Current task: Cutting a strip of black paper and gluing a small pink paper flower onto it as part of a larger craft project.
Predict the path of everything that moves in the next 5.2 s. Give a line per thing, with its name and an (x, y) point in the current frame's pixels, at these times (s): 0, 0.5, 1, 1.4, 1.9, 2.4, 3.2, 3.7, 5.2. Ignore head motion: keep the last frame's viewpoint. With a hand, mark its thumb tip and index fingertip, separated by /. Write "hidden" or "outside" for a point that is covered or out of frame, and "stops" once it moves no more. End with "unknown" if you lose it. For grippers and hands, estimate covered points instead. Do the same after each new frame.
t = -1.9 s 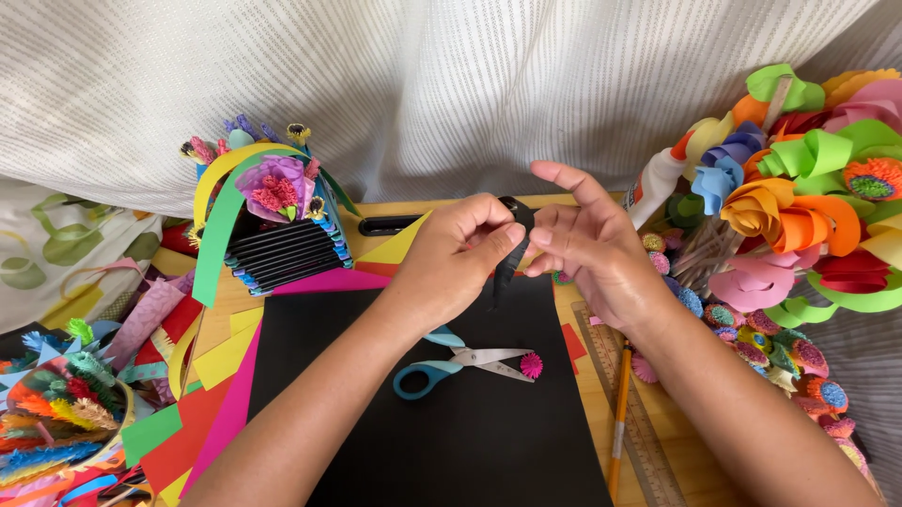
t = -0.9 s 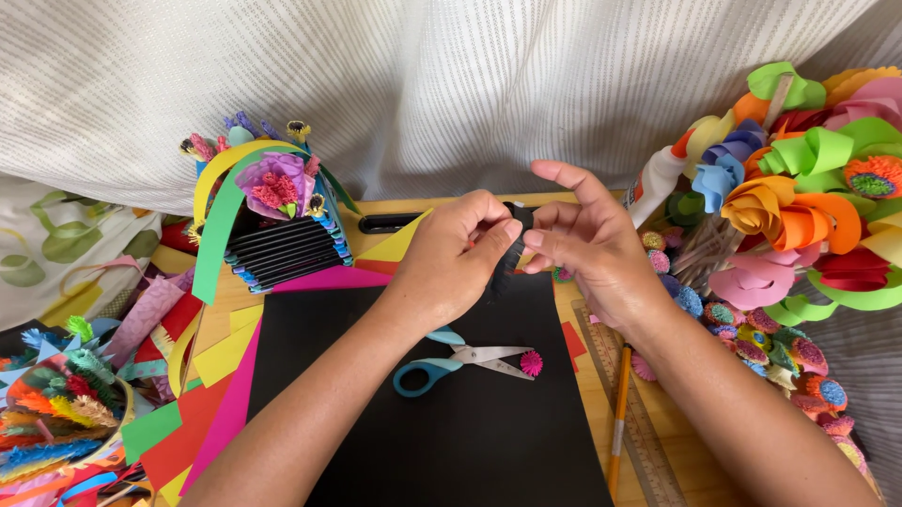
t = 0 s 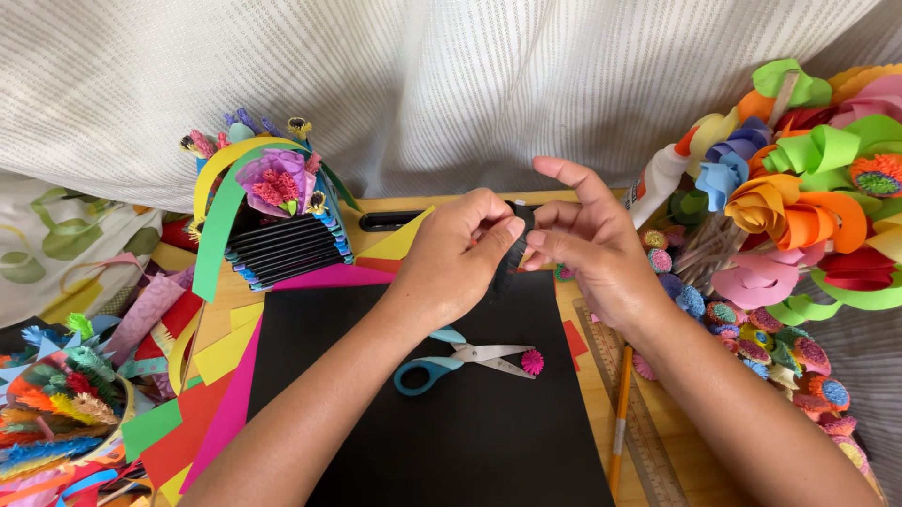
black fringed paper strip: (512, 253) (513, 255) (512, 253) (512, 250) (517, 247) (518, 247) (519, 245) (519, 242) (521, 231)

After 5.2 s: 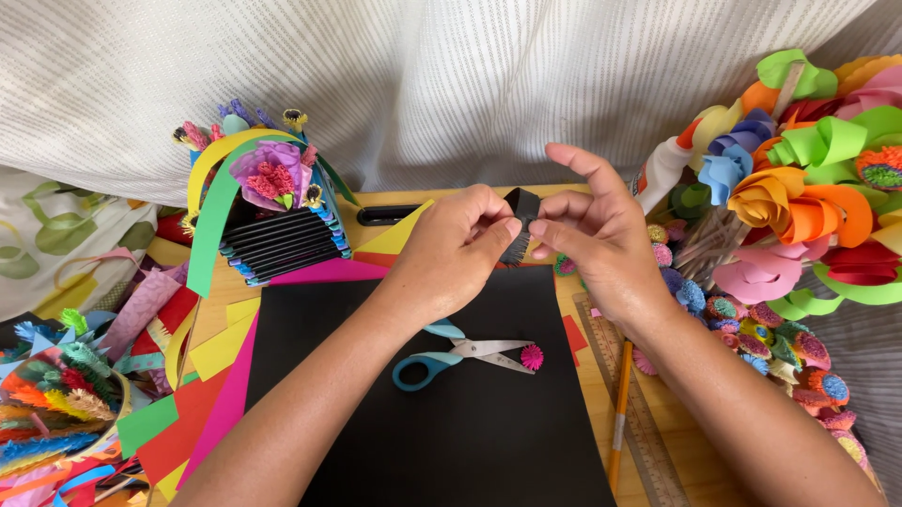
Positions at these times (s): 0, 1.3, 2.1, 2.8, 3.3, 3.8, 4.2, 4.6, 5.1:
black fringed paper strip: (521, 225) (525, 227) (526, 222) (526, 216) (528, 209) stops
right hand: (535, 230)/(551, 150) (541, 225)/(550, 150) (533, 243)/(546, 146) (536, 238)/(544, 149) (530, 240)/(545, 150) (529, 242)/(545, 147) (530, 246)/(539, 154) (526, 237)/(542, 152) (523, 245)/(540, 156)

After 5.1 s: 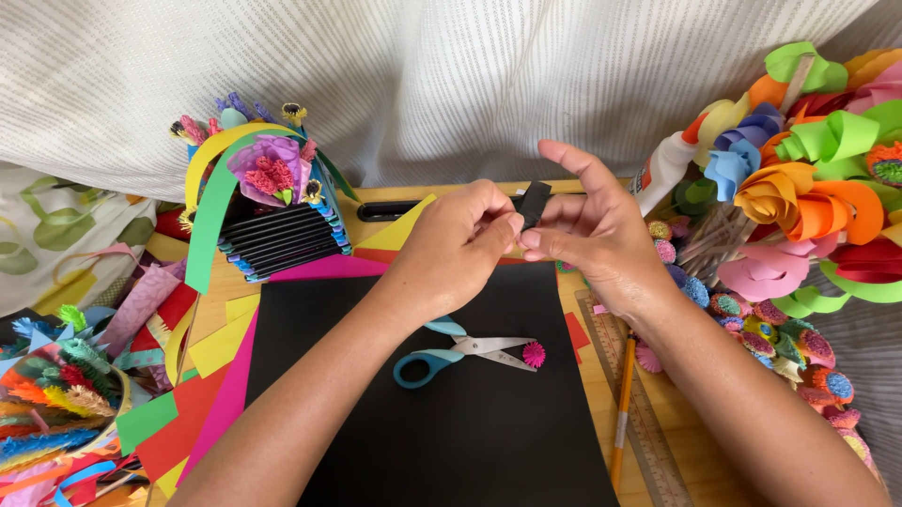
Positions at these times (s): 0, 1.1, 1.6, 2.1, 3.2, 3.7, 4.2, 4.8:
black fringed paper strip: (533, 204) (530, 206) (529, 205) (530, 202) (523, 227) (493, 225) (447, 217) (479, 256)
left hand: (508, 221)/(513, 229) (509, 217)/(513, 226) (510, 217)/(515, 226) (512, 218)/(516, 225) (515, 230)/(517, 238) (449, 215)/(458, 224) (290, 192)/(315, 209) (435, 234)/(455, 240)
right hand: (524, 241)/(542, 150) (535, 236)/(541, 146) (535, 237)/(540, 148) (543, 219)/(559, 134) (571, 193)/(545, 153) (537, 258)/(520, 225) (556, 238)/(545, 219) (489, 296)/(470, 247)

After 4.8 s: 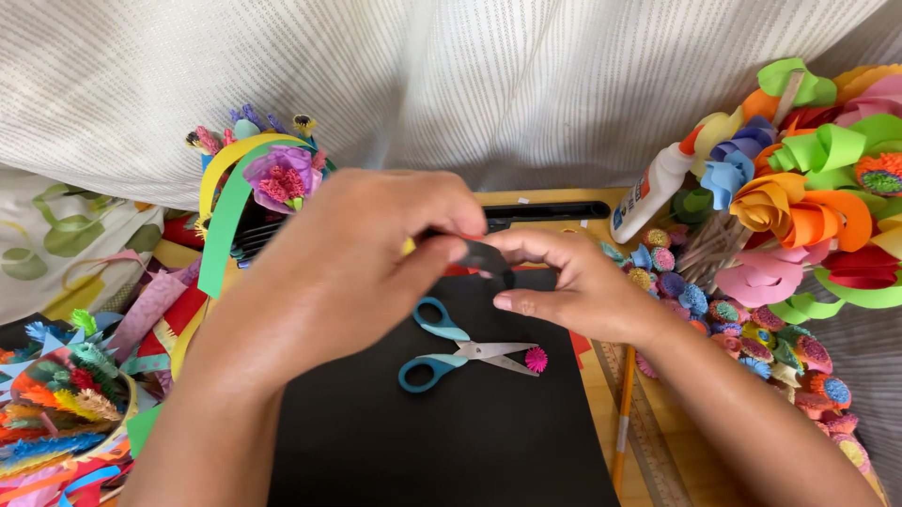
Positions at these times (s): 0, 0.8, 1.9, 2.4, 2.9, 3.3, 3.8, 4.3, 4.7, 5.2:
black fringed paper strip: (486, 262) (513, 265) (502, 223) (500, 223) (492, 223) (492, 226) (491, 226) (484, 225) (521, 262) (516, 233)
small pink paper flower: (536, 359) (536, 359) (536, 359) (536, 359) (540, 350) (536, 357) (535, 357) (537, 351) (568, 310) (548, 266)
left hand: (446, 241)/(465, 246) (490, 275)/(488, 209) (515, 231)/(504, 239) (520, 233)/(508, 242) (520, 232)/(506, 238) (521, 234)/(506, 242) (521, 235)/(506, 243) (516, 230)/(510, 232) (538, 278)/(543, 231) (532, 261)/(547, 201)
right hand: (495, 302)/(477, 254) (511, 282)/(500, 261) (579, 224)/(575, 200) (543, 353)/(546, 327) (536, 368)/(539, 349) (542, 353)/(539, 334) (538, 368)/(532, 347) (535, 361)/(529, 347) (571, 322)/(591, 272) (556, 285)/(581, 191)

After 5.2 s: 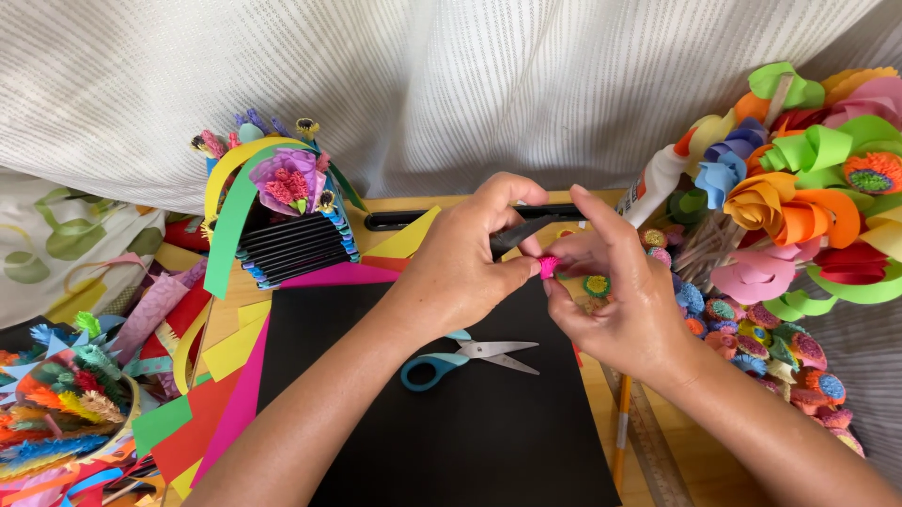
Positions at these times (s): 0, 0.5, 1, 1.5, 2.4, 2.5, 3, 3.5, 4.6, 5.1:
black fringed paper strip: (514, 234) (505, 214) (520, 213) (495, 273) (434, 198) (421, 195) (493, 232) (467, 240) (520, 224) (506, 272)
small pink paper flower: (547, 266) (554, 246) (565, 245) (568, 245) (571, 280) (579, 283) (581, 320) (586, 308) (569, 265) (568, 270)
left hand: (530, 262)/(545, 203) (548, 246)/(532, 195) (535, 235)/(537, 227) (532, 240)/(534, 249) (391, 112)/(371, 122) (380, 107)/(360, 121) (466, 151)/(446, 160) (393, 124)/(363, 79) (517, 235)/(510, 244) (540, 283)/(544, 290)
right hand: (555, 285)/(578, 192) (549, 274)/(555, 235) (559, 267)/(571, 233) (562, 269)/(572, 232) (579, 304)/(566, 269) (591, 302)/(577, 269) (595, 335)/(578, 308) (601, 327)/(579, 298) (588, 277)/(573, 248) (590, 263)/(576, 256)

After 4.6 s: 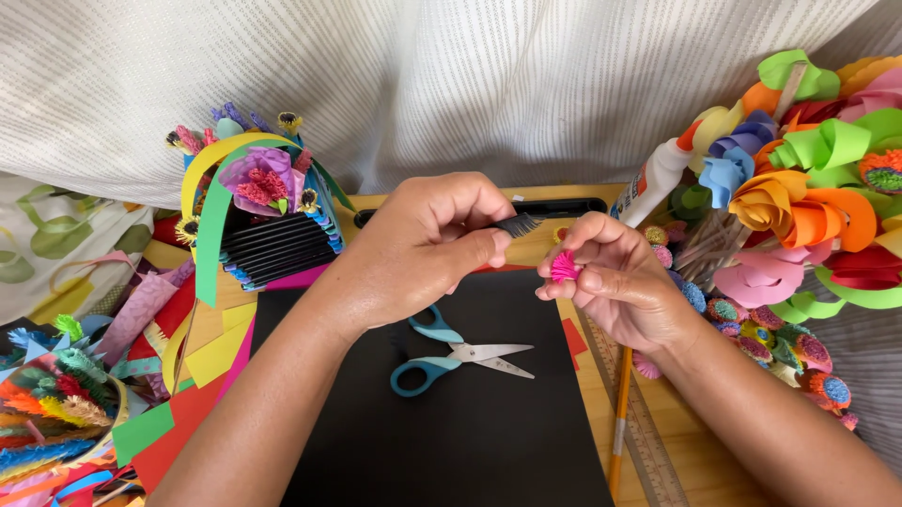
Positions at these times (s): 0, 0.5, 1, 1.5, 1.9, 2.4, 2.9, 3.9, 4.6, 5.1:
black fringed paper strip: (510, 225) (495, 276) (503, 274) (542, 290) (540, 284) (543, 283) hidden hidden (548, 297) (556, 295)
small pink paper flower: (564, 266) (562, 271) (554, 278) (556, 282) (555, 281) (556, 273) (557, 277) (554, 295) (557, 280) (563, 279)
left hand: (508, 237)/(500, 247) (531, 289)/(535, 296) (533, 287)/(532, 299) (537, 285)/(530, 297) (533, 277)/(522, 289) (532, 264)/(514, 272) (535, 273)/(519, 277) (539, 268)/(539, 274) (531, 293)/(533, 306) (555, 290)/(541, 303)
right hand: (584, 279)/(568, 248) (586, 265)/(571, 256) (574, 273)/(560, 260) (565, 307)/(554, 270) (564, 298)/(557, 269) (570, 281)/(560, 256) (566, 286)/(559, 261) (561, 288)/(554, 265) (565, 301)/(562, 265) (567, 298)/(559, 274)

